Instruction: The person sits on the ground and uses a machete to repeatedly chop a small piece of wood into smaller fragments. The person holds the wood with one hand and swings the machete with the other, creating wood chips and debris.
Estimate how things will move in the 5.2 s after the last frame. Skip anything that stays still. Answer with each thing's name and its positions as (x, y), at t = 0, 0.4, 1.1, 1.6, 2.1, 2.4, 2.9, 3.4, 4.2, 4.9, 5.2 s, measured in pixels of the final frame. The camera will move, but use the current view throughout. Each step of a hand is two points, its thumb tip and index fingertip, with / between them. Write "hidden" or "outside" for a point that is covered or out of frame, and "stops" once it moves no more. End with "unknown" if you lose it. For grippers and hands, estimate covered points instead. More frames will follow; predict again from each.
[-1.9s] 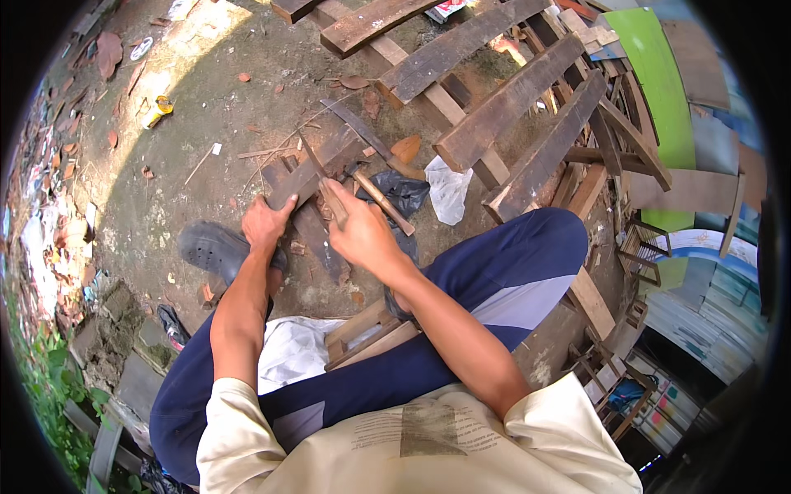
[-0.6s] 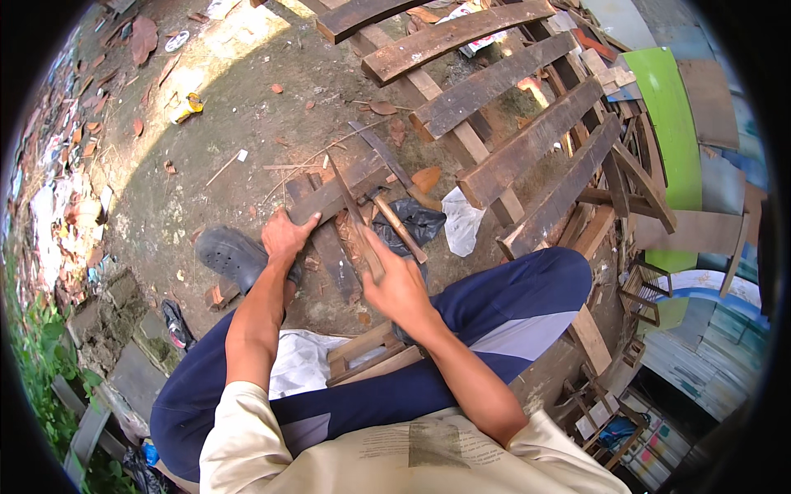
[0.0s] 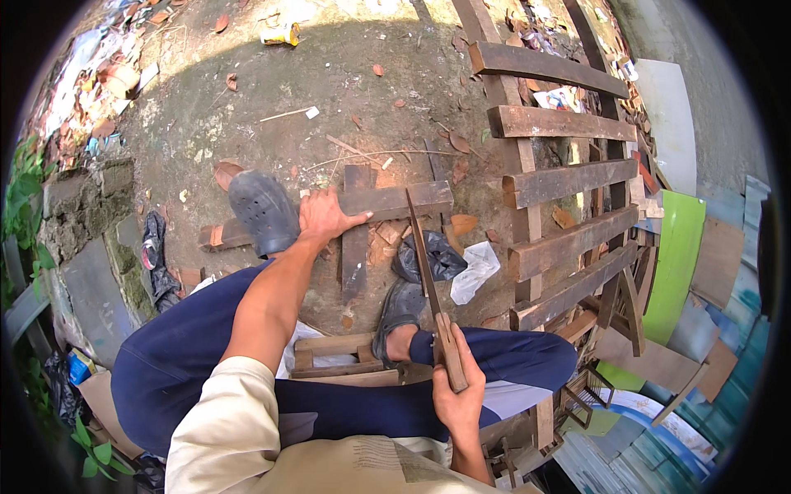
hand saw with wooden handle: (430, 287) (427, 279) (417, 211) (412, 216) (425, 266) (423, 254) (428, 278) (435, 292) (415, 248) (424, 222) (429, 287)
dark wooden plank: (336, 212) (339, 212) (356, 202) (360, 197) (351, 199) (350, 202) (345, 205) (348, 202) (347, 203) (356, 202) (346, 202)
right hand: (439, 358)/(451, 312) (429, 352)/(443, 306) (411, 248)/(428, 216) (401, 268)/(418, 228) (405, 309)/(461, 257) (411, 299)/(420, 293) (424, 326)/(427, 335) (422, 338)/(423, 347) (407, 294)/(412, 305) (412, 253)/(416, 266) (423, 346)/(420, 347)

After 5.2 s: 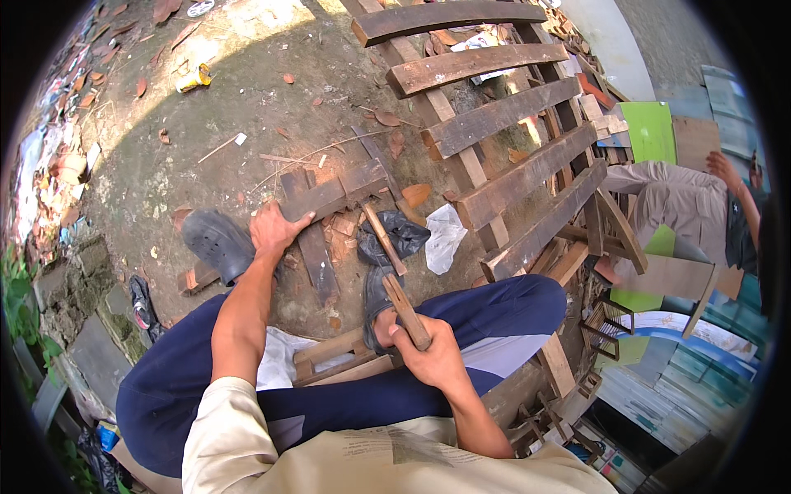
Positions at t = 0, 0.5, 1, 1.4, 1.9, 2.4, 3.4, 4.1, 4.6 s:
hand saw with wooden handle: (379, 266) (374, 251) (367, 234) (377, 263) (363, 241) (360, 215) (354, 195) (379, 275) (370, 250)
right hand: (388, 325)/(390, 327) (383, 311)/(388, 315) (367, 280)/(377, 287) (385, 319)/(390, 324) (362, 295)/(372, 300) (359, 253)/(370, 261) (353, 237)/(363, 244) (386, 336)/(385, 330) (373, 309)/(375, 302)

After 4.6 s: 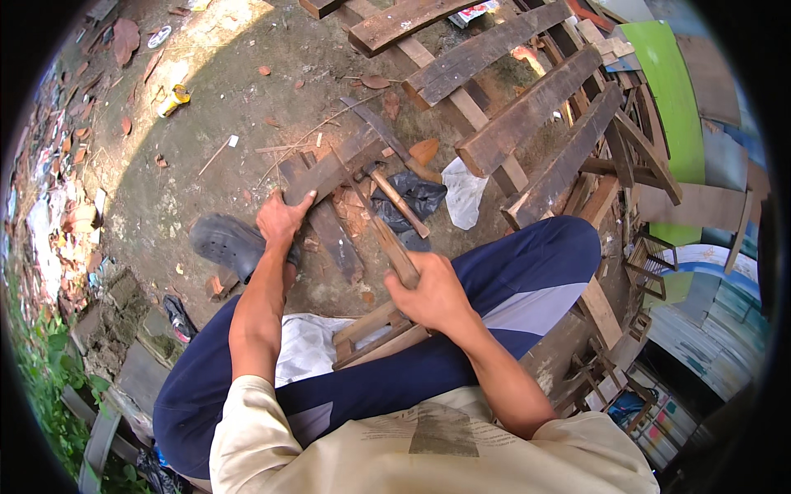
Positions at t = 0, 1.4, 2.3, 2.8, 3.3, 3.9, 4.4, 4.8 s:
hand saw with wooden handle: (373, 220) (360, 199) (365, 201) (357, 177) (348, 165) (394, 244) (433, 305) (453, 260)
left hand: (311, 193)/(279, 196) (308, 197)/(275, 194) (314, 193)/(279, 195) (321, 186)/(285, 190) (324, 187)/(289, 191) (320, 191)/(285, 197) (314, 190)/(280, 196) (304, 181)/(274, 178)
right hand: (386, 282)/(390, 273) (365, 252)/(377, 254) (370, 253)/(380, 253) (360, 213)/(373, 215) (358, 202)/(372, 210) (411, 306)/(418, 312) (437, 349)/(445, 351) (470, 336)/(477, 339)

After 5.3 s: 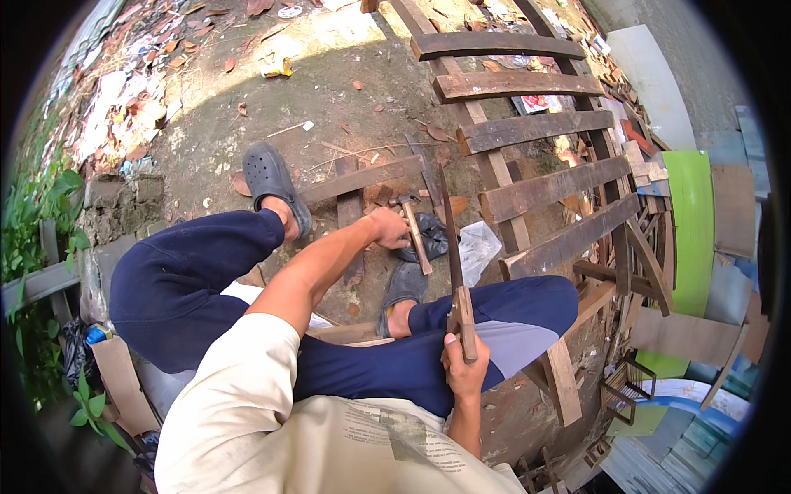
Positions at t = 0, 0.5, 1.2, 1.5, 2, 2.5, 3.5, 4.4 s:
hand saw with wooden handle: (456, 269) (413, 249) (404, 239) (399, 220) (393, 207) (396, 218) (398, 224) (401, 230)
left hand: (405, 245)/(408, 221) (362, 200)/(364, 168) (360, 186)/(327, 193) (358, 185)/(325, 191) (356, 188)/(323, 189) (350, 186)/(319, 189) (358, 201)/(325, 190) (358, 205)/(326, 187)
right hand: (447, 335)/(448, 346) (418, 309)/(426, 316) (403, 299)/(417, 295) (406, 299)/(433, 254) (384, 241)/(406, 209) (383, 263)/(402, 231) (391, 269)/(409, 237) (396, 273)/(412, 239)

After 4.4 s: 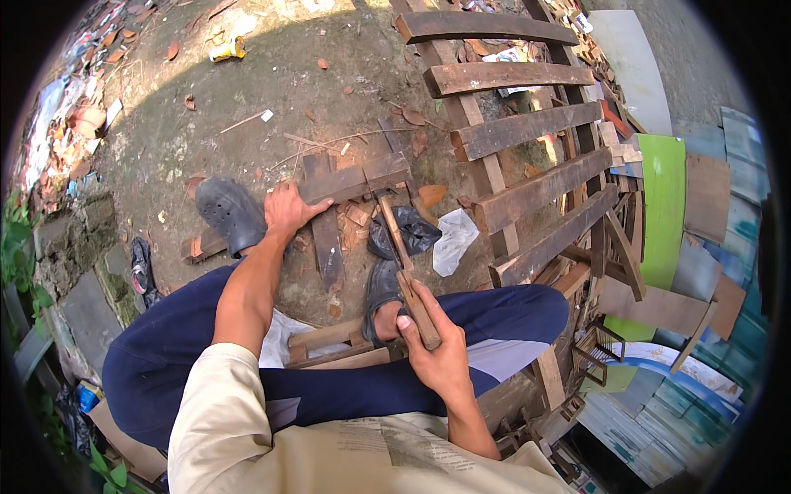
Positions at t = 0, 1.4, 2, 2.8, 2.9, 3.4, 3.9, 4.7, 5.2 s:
hand saw with wooden handle: (397, 259) (390, 247) (377, 210) (376, 198) (394, 258) (398, 260) (388, 234) (396, 275) (380, 235)
right hand: (396, 309)/(410, 269) (386, 289)/(400, 255) (372, 243)/(383, 212) (374, 231)/(388, 201) (401, 320)/(412, 279) (408, 319)/(418, 275) (388, 277)/(399, 238) (397, 331)/(407, 281) (377, 294)/(390, 243)

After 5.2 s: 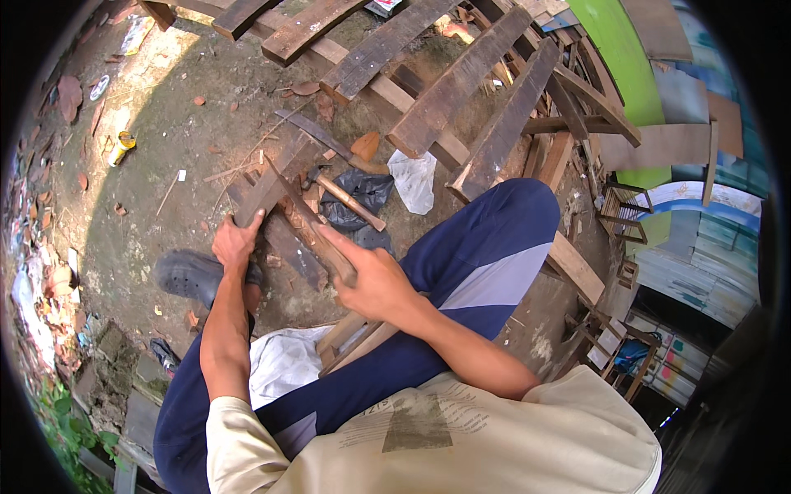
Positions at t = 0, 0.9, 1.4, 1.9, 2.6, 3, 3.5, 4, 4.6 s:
hand saw with wooden handle: (311, 222) (399, 289) (405, 235) (404, 222) (404, 226) (396, 225) (380, 237) stops
dark wooden plank: (252, 207) (250, 207) (249, 193) (250, 188) (251, 208) (256, 213) (256, 212) (241, 228) (262, 219)
left hand: (261, 213)/(228, 217) (259, 209)/(231, 219) (284, 169)/(249, 155) (286, 168)/(248, 154) (263, 215)/(232, 207) (275, 223)/(238, 211) (259, 229)/(239, 207) (242, 238)/(222, 219) (270, 230)/(253, 217)
right hand: (341, 279)/(326, 223) (436, 351)/(426, 302) (438, 299)/(439, 256) (440, 296)/(442, 253) (442, 299)/(442, 257) (438, 294)/(436, 250) (421, 289)/(420, 245) (422, 286)/(414, 242) (419, 287)/(411, 243)

